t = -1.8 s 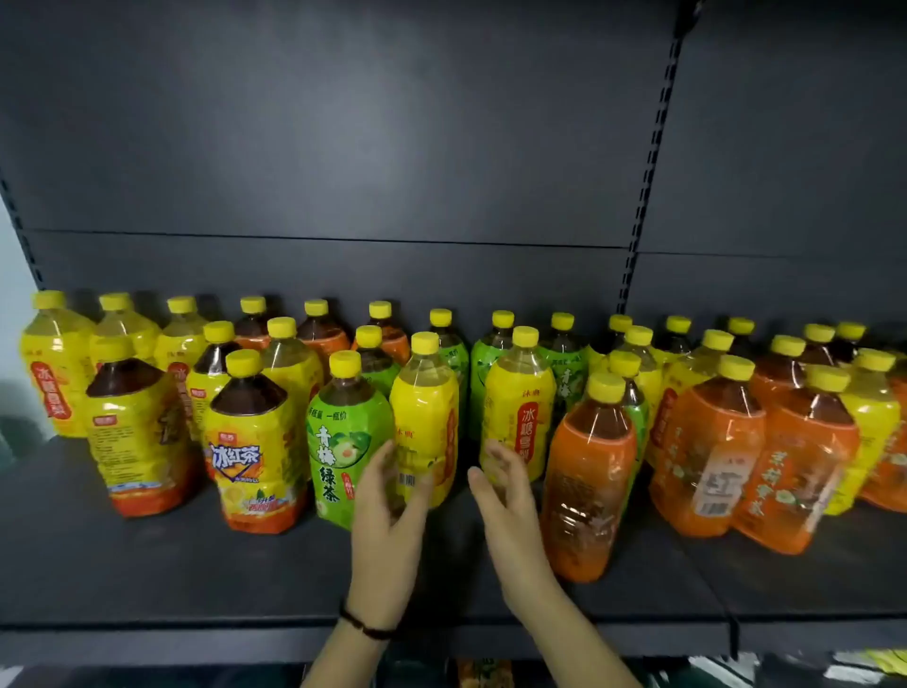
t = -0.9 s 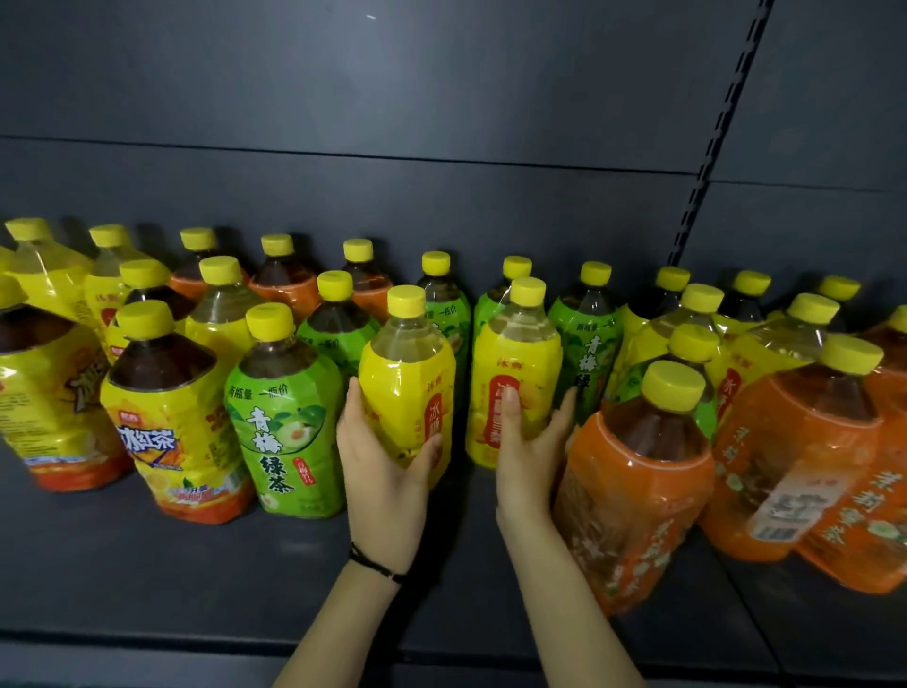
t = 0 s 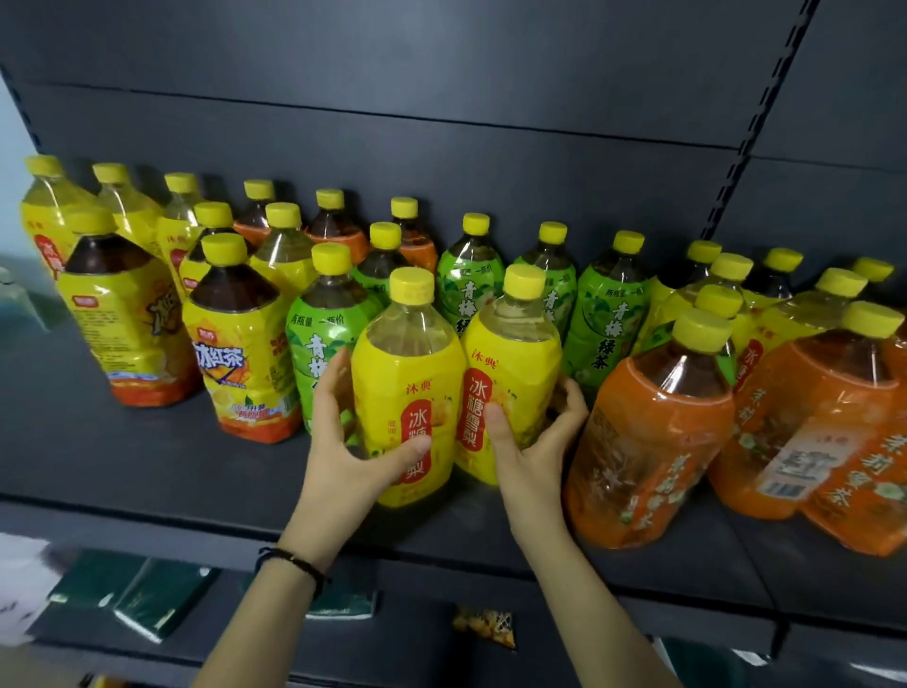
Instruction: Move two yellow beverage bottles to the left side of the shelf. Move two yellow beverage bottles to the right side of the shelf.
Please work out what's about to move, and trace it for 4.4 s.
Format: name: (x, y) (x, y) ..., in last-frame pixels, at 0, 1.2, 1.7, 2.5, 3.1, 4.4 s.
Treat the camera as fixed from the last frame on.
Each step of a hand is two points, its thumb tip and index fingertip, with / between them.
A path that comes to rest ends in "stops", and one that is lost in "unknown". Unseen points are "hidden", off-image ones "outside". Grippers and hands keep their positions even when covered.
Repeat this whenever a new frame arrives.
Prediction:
yellow pear drink bottle: (407, 390) outside outside outside outside outside
yellow pear drink bottle: (507, 376) (111, 414) outside (22, 271) (71, 270) (77, 275)
yellow-label iced tea bottle: (244, 343) (244, 343) (244, 343) (244, 343) (244, 343) (226, 342)
left hand: (438, 447)/(357, 344) outside outside outside outside (128, 322)/(100, 270)
right hand: (476, 404)/(561, 369) (59, 451)/(225, 371) outside/(47, 330) outside/(103, 266) (47, 281)/(128, 270) (220, 366)/(285, 345)

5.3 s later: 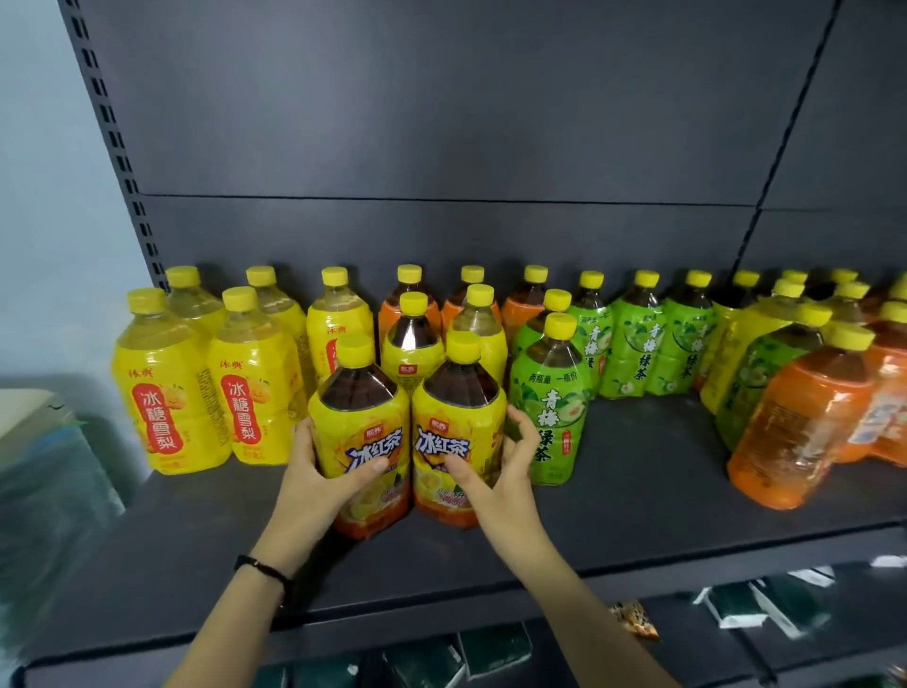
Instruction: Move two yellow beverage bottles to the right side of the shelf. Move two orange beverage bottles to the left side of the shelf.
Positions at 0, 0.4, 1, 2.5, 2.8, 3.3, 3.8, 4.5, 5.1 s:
yellow-label iced tea bottle: (361, 437) (437, 482) (793, 512) outside stops
yellow-label iced tea bottle: (458, 431) (544, 481) outside outside outside outside outside stops
orange jasmine tea bottle: (876, 390) (876, 390) (876, 390) (876, 390) (876, 390) (875, 386) (896, 397) outside outside
orange jasmine tea bottle: hidden outside outside outside outside outside outside (890, 381) outside
left hand: (389, 471)/(343, 399) (468, 514)/(416, 425) (832, 536)/(732, 448) outside outside outside/(838, 368) outside/(858, 377) outside/(890, 387) outside
right hand: (439, 458)/(496, 401) (522, 500)/(593, 438) outside outside outside outside outside outside outside

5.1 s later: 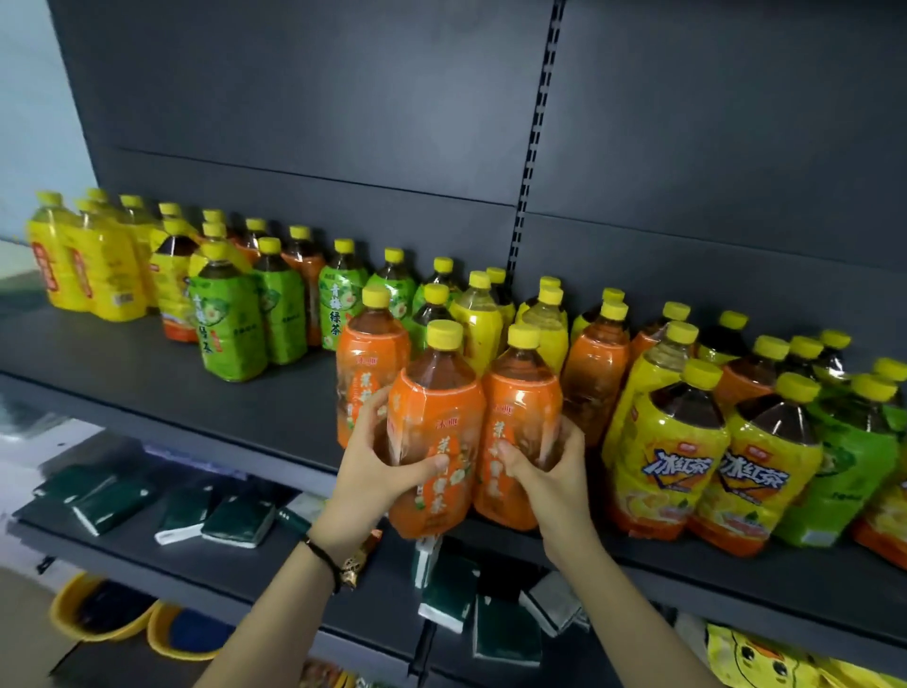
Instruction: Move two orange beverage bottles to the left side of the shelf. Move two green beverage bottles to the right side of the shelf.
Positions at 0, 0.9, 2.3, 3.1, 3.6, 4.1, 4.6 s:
orange jasmine tea bottle: (434, 433) (74, 338) (146, 293) stops
orange jasmine tea bottle: (517, 428) (244, 366) (265, 299) stops
green plum tea bottle: (228, 315) (228, 315) (225, 313) (318, 340) (334, 331) (344, 327) (336, 317)
green plum tea bottle: (279, 304) (279, 304) (279, 304) (279, 304) (279, 304) (258, 311) (223, 317)
left hand: (450, 463)/(406, 387) (88, 355)/(80, 307) (137, 306)/(150, 290) (141, 304)/(143, 294) (252, 263)/(235, 240) (264, 281)/(244, 259) (224, 302)/(226, 264)
right hand: (495, 443)/(543, 409) (220, 377)/(279, 351) (194, 303)/(261, 287) (300, 330)/(360, 322) (328, 327)/(368, 311) (337, 322)/(384, 312) (327, 316)/(370, 305)

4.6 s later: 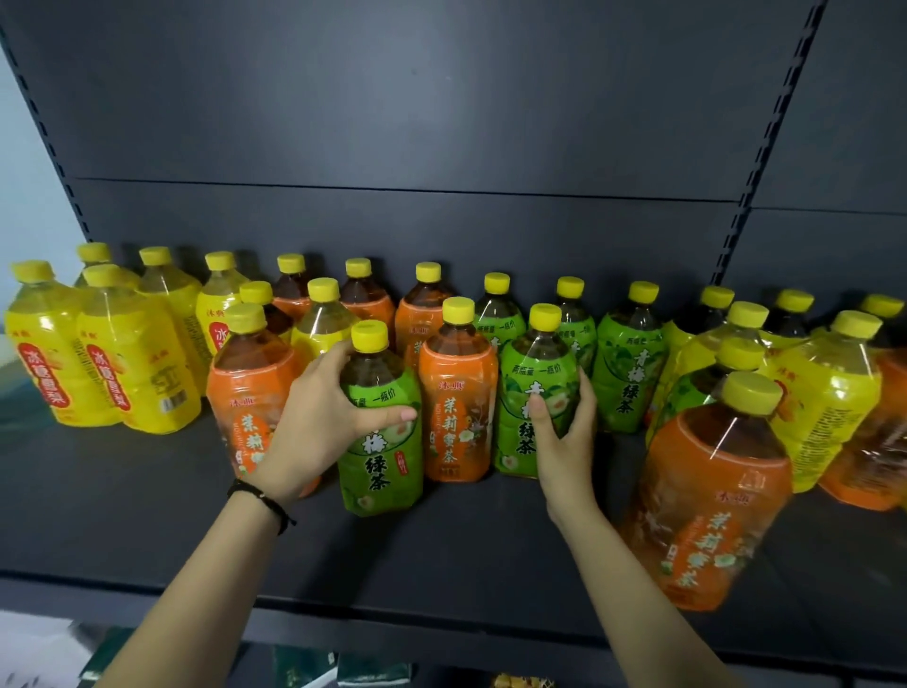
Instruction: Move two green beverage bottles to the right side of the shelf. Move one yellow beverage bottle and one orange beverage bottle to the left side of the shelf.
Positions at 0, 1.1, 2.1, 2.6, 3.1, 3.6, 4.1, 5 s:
orange jasmine tea bottle: (258, 401) (258, 401) (254, 411) (164, 411) (180, 413) (202, 395) (210, 422) (271, 398)
orange jasmine tea bottle: (456, 392) (425, 395) (424, 386) stops
green plum tea bottle: (537, 393) (494, 358) stops
green plum tea bottle: (378, 421) (484, 460) (510, 428) stops
yellow pear drink bottle: (325, 329) (325, 329) (325, 329) (319, 370) (248, 459) (202, 489) (47, 481) (181, 355)
left hand: (418, 416)/(374, 345) (430, 393)/(390, 357) (298, 415)/(207, 364) (208, 421)/(124, 372) (214, 432)/(169, 368) (171, 479)/(191, 404) (48, 527)/(104, 436) (204, 366)/(160, 361)
right hand: (531, 395)/(576, 367) (467, 493)/(535, 416) (324, 416)/(352, 369) (282, 373)/(358, 323) (240, 495)/(309, 400) (202, 517)/(289, 464) (219, 450)/(288, 396) (291, 428)/(348, 368)

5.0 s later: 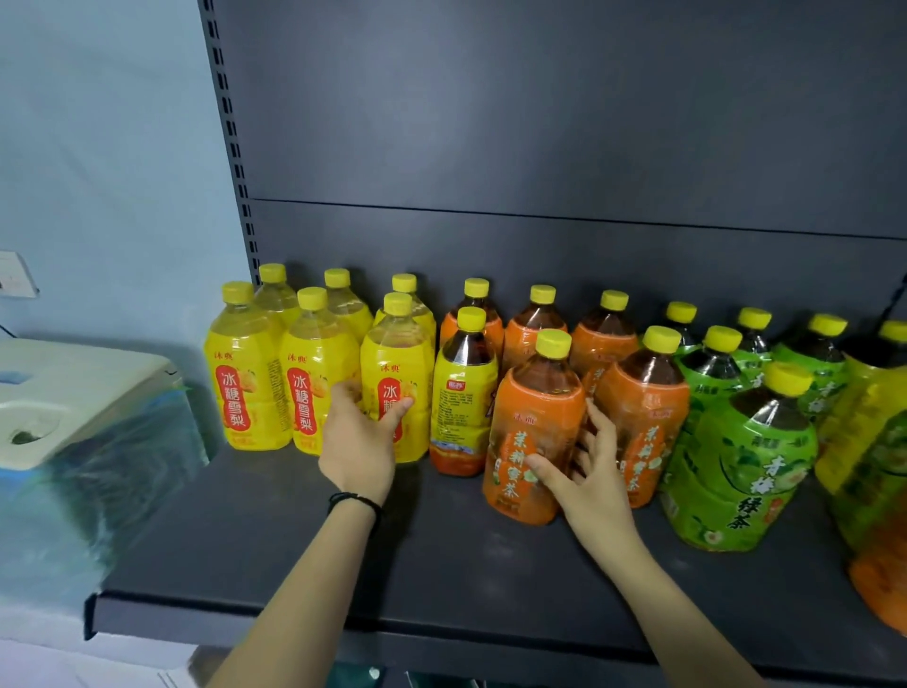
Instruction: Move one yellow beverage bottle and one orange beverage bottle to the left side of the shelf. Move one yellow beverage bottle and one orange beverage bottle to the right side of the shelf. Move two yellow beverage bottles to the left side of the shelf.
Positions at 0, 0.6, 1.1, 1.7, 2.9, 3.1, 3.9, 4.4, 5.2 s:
orange jasmine tea bottle: (534, 428) (546, 408) (550, 407) (472, 388) (469, 384) (469, 384) (469, 384) (469, 384) hidden
orange jasmine tea bottle: (641, 417) (641, 417) (641, 417) (641, 417) (540, 390) (539, 389) (527, 394) stops
yellow-label iced tea bottle: (462, 394) (474, 379) (470, 406) (374, 440) (377, 435) (380, 435) (508, 515) (865, 588) outside
left hand: (409, 391)/(353, 384) (509, 366)/(442, 333) (496, 401)/(438, 353) (388, 444)/(344, 364) (397, 440)/(337, 366) (399, 437)/(345, 364) (541, 581)/(483, 457) outside/(796, 517) outside
right hand: (527, 458)/(580, 397) (542, 428)/(590, 381) (544, 427)/(585, 380) (480, 405)/(500, 371) (510, 404)/(583, 376) (511, 402)/(584, 375) (584, 497)/(584, 477) outside outside

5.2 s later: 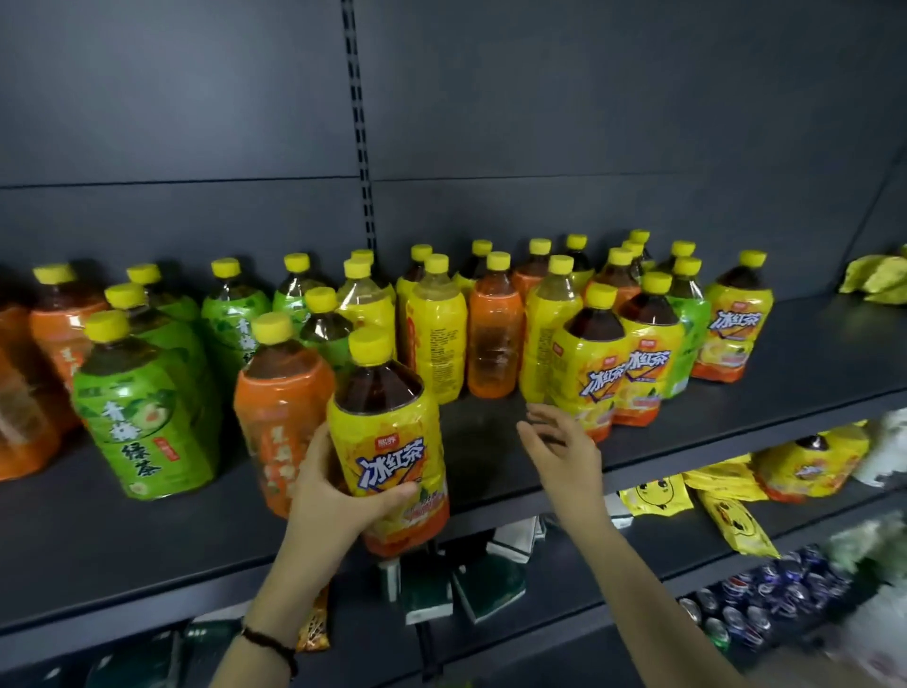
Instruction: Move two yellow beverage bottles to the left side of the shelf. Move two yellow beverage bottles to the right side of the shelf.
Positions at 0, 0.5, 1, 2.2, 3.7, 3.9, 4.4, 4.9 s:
yellow-label iced tea bottle: (587, 366) (580, 373) (546, 377) (509, 392) (498, 391) (498, 392) (524, 386) (524, 384)
yellow-label iced tea bottle: (387, 444) (471, 386) (451, 360) (524, 314) stops
yellow pear drink bottle: (550, 329) (550, 329) (550, 329) (550, 329) (559, 352) (579, 377) (605, 382) (595, 374)
left hand: (425, 492)/(371, 422) (495, 430)/(437, 371) (459, 396)/(401, 369) (548, 417)/(475, 365) (514, 416)/(487, 383) (514, 413)/(483, 384) (523, 393)/(496, 385) (456, 267)/(410, 265)
right hand: (519, 424)/(527, 405) (569, 406)/(613, 373) (536, 418)/(576, 374) (604, 383)/(624, 361) (549, 346)/(583, 297) (582, 375)/(596, 313) (629, 388)/(636, 328) (615, 382)/(627, 326)

